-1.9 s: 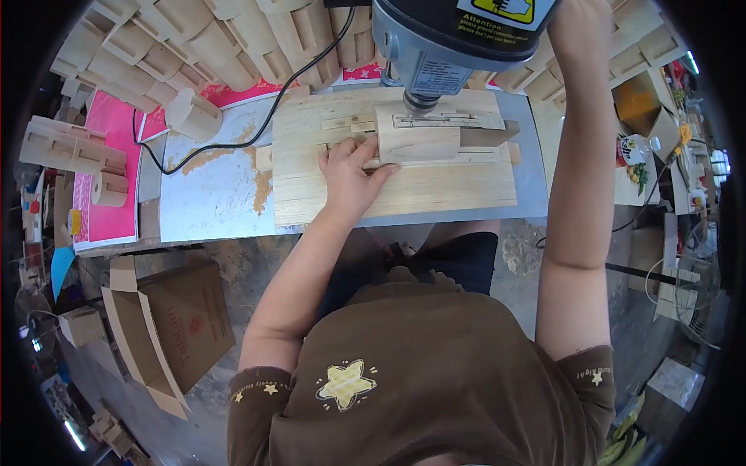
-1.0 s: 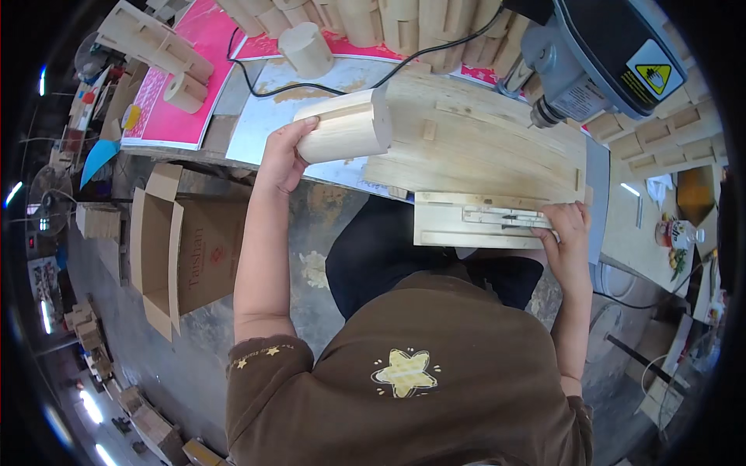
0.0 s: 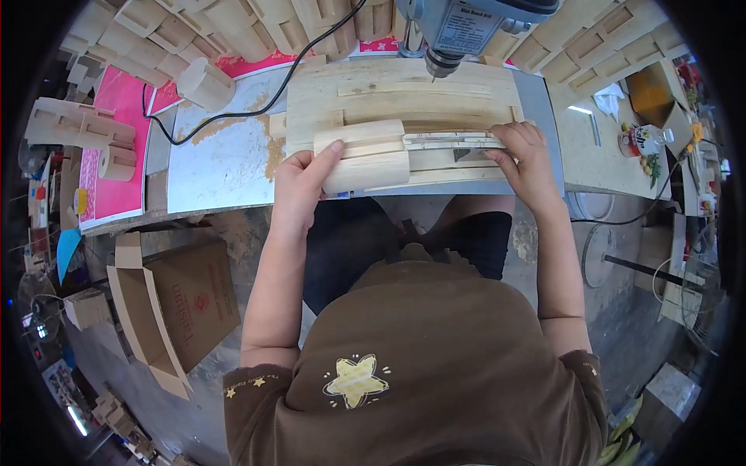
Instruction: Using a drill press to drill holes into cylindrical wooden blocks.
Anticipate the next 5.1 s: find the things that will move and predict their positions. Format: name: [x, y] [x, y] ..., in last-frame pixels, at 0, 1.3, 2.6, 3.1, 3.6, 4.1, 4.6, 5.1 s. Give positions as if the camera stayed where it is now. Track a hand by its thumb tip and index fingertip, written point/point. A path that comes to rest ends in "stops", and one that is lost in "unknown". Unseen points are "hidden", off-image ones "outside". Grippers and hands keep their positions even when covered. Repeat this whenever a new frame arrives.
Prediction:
grooved cylindrical wooden block: [361, 157] [406, 103] [404, 105] [437, 103] [437, 105] [430, 105] [435, 104] [240, 146]
wooden drilling jig: [449, 156] [458, 106] [460, 107] [490, 107] [485, 107] [485, 107] [485, 107] [441, 170]
metal drill press feed handle: [530, 27] hidden [524, 70] [524, 69] [524, 69] [558, 39] hidden hidden
left hand: [340, 144]/[335, 165] [380, 144]/[370, 110] [377, 145]/[368, 112] [404, 139]/[399, 108] [405, 141]/[399, 111] [399, 142]/[390, 112] [414, 135]/[398, 108] [235, 165]/[220, 148]
right hand: [491, 154]/[493, 132] [556, 38]/[565, 14] [520, 101]/[516, 90] outside [514, 103]/[510, 90] [579, 16]/[562, 14] [506, 65]/[506, 45] [507, 166]/[506, 147]

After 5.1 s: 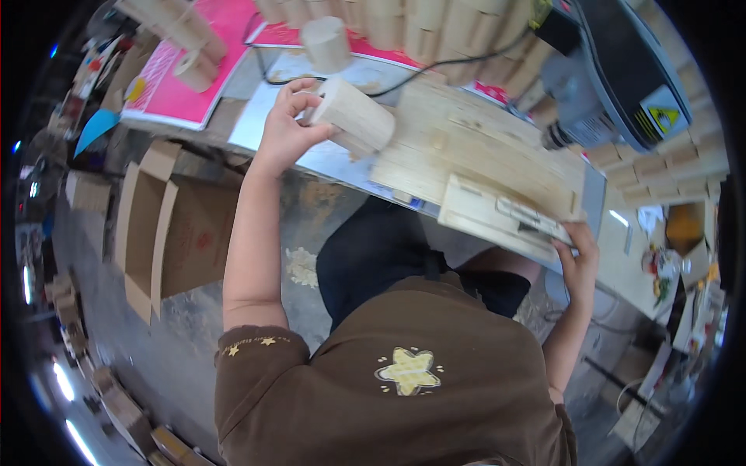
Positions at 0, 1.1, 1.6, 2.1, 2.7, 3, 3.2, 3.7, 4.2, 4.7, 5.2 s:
grooved cylindrical wooden block: [353, 118] [166, 60] [169, 58] [174, 51] stops
grooved cylindrical wooden block: [326, 44] [326, 44] [326, 44] [326, 44] [317, 44] [346, 77] [406, 154] [442, 176] [426, 169] [400, 221] [417, 198]
wooden drilling jig: [509, 221] [495, 219] [495, 217] [497, 217] [494, 214] [491, 221] [493, 216] [508, 209] [519, 210] [525, 210] [525, 210]
left hand: [333, 132]/[324, 109] [187, 61]/[161, 73] [184, 59]/[164, 67] [215, 44]/[181, 55] [329, 45]/[296, 45] [326, 82]/[341, 62] [395, 144]/[396, 112] [442, 167]/[445, 145] [418, 160]/[419, 138] [398, 213]/[403, 185] [413, 185]/[414, 165]
right hand: [555, 240]/[560, 225] [547, 251]/[555, 235] [544, 252]/[552, 237] [541, 251]/[551, 237] [536, 244]/[545, 229] [537, 244]/[545, 227] [541, 231]/[547, 212] [547, 217]/[555, 198] [537, 206]/[553, 190] [454, 221]/[453, 220] [561, 228]/[566, 208]

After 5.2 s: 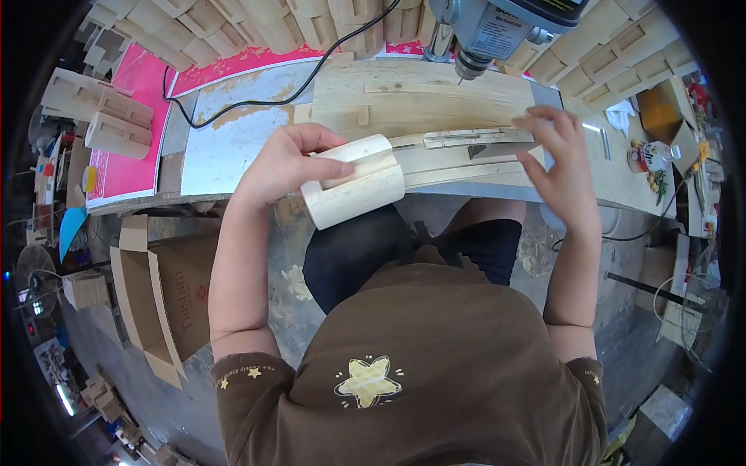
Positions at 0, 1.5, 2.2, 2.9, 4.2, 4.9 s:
grooved cylindrical wooden block: [353, 181] [439, 130] [432, 111] [421, 113] [450, 114] [444, 111]
wooden drilling jig: [464, 156] [491, 127] [485, 107] [508, 110] stops
metal drill press feed handle: hidden hidden hidden [556, 65] [557, 71] [569, 9]
left hand: [345, 169]/[344, 149] [421, 170]/[400, 126] [400, 141]/[396, 107] [395, 142]/[391, 110] [422, 141]/[422, 109] [426, 141]/[423, 109]
right hand: [521, 156]/[517, 133] [497, 133]/[531, 105] [552, 76]/[560, 50] [563, 98]/[557, 84] [564, 96]/[553, 98] outside

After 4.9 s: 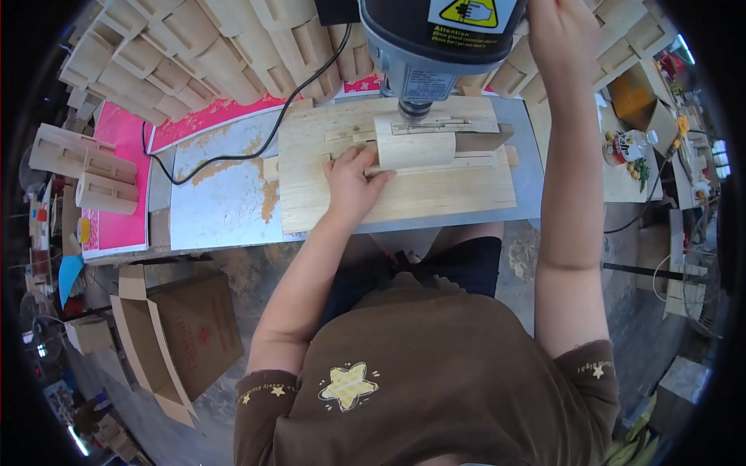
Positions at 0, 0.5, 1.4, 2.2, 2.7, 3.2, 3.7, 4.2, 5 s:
grooved cylindrical wooden block: [415, 141] [414, 144] [360, 201] [418, 152] [397, 141] [396, 142] [398, 143] [401, 142] [425, 143]
wooden drilling jig: [464, 143] [462, 150] [426, 201] [463, 155] [441, 146] [443, 146] [446, 145] [448, 144] [472, 143]
metal drill press feed handle: [523, 26] hidden hidden hidden hidden [546, 31] [502, 103] [543, 42] [511, 105]
left hand: [396, 177]/[390, 146] [394, 173]/[383, 151] [334, 189]/[335, 205] [400, 199]/[379, 157] [372, 181]/[361, 148] [372, 180]/[363, 148] [370, 179]/[364, 150] [374, 180]/[366, 150] [395, 180]/[387, 148]
right hand: outside [469, 149]/[476, 128] [466, 190]/[472, 170] [471, 160]/[472, 131] [491, 115]/[499, 83] [557, 4]/[541, 0] [484, 136]/[484, 131] [552, 1]/[536, 10] [516, 140]/[504, 130]

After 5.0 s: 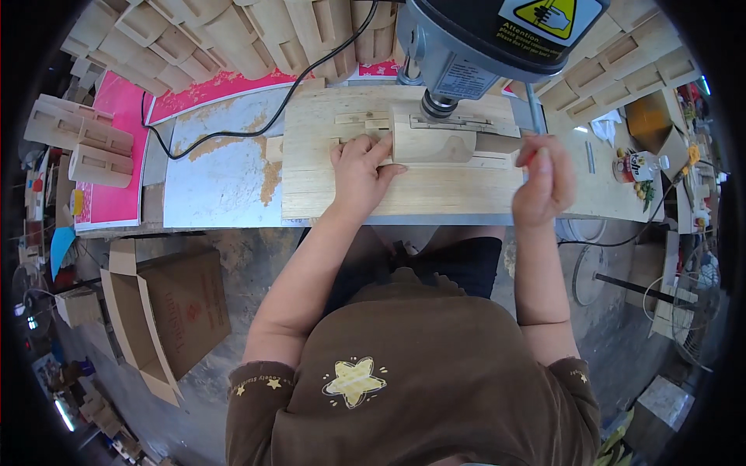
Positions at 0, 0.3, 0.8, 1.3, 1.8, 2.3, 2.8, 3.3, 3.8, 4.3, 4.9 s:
grooved cylindrical wooden block: [434, 136] [435, 135] [437, 133] [412, 148] [215, 181] [201, 215] [351, 221] [418, 170] [407, 132] stops
wooden drilling jig: [484, 143] [484, 143] [484, 143] [469, 158] [431, 235] [388, 252] [424, 236] [470, 184] [456, 141] stops
left hand: [399, 172]/[393, 138] [400, 170]/[395, 138] [414, 169]/[403, 138] [385, 175]/[373, 150] [182, 192]/[194, 188] [167, 221]/[183, 219] [321, 210]/[323, 225] [402, 195]/[383, 178] [381, 175]/[363, 134] stops
right hand: [535, 147]/[524, 135] [511, 146]/[502, 134] outside [496, 162]/[496, 141] [473, 196]/[473, 199] [475, 240]/[475, 212] [473, 228]/[475, 204] [482, 181]/[485, 157] [469, 139]/[472, 107] outside [525, 151]/[524, 131]

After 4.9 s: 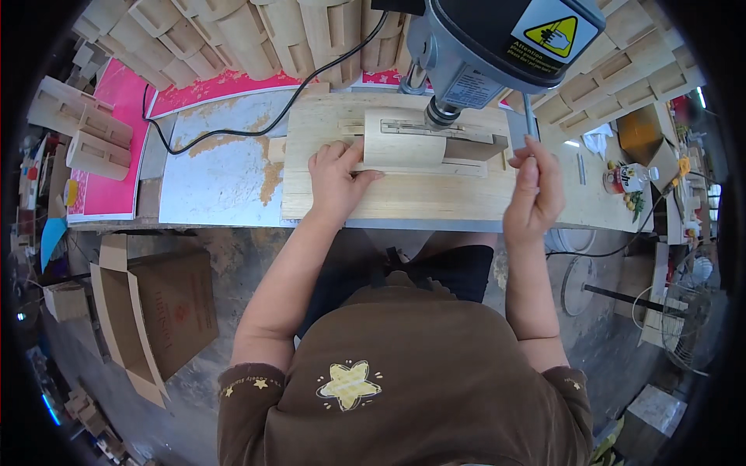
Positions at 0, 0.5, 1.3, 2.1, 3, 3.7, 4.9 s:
grooved cylindrical wooden block: [403, 141] [403, 141] [432, 141] [438, 141] [203, 170] [171, 175] [61, 142]
wooden drilling jig: [455, 149] [455, 149] [455, 149] [455, 149] [445, 236] [439, 219] [445, 220]
left hand: [376, 177]/[366, 143] [376, 178]/[366, 143] [403, 174]/[393, 141] [413, 175]/[399, 142] [193, 181]/[182, 173] [185, 188]/[158, 184] [72, 129]/[50, 162]
right hand: [521, 159]/[520, 140] [546, 142]/[544, 124] [542, 152]/[530, 135] [580, 3]/[565, 1] [501, 200]/[499, 192] [491, 194]/[489, 189] [490, 202]/[491, 196]

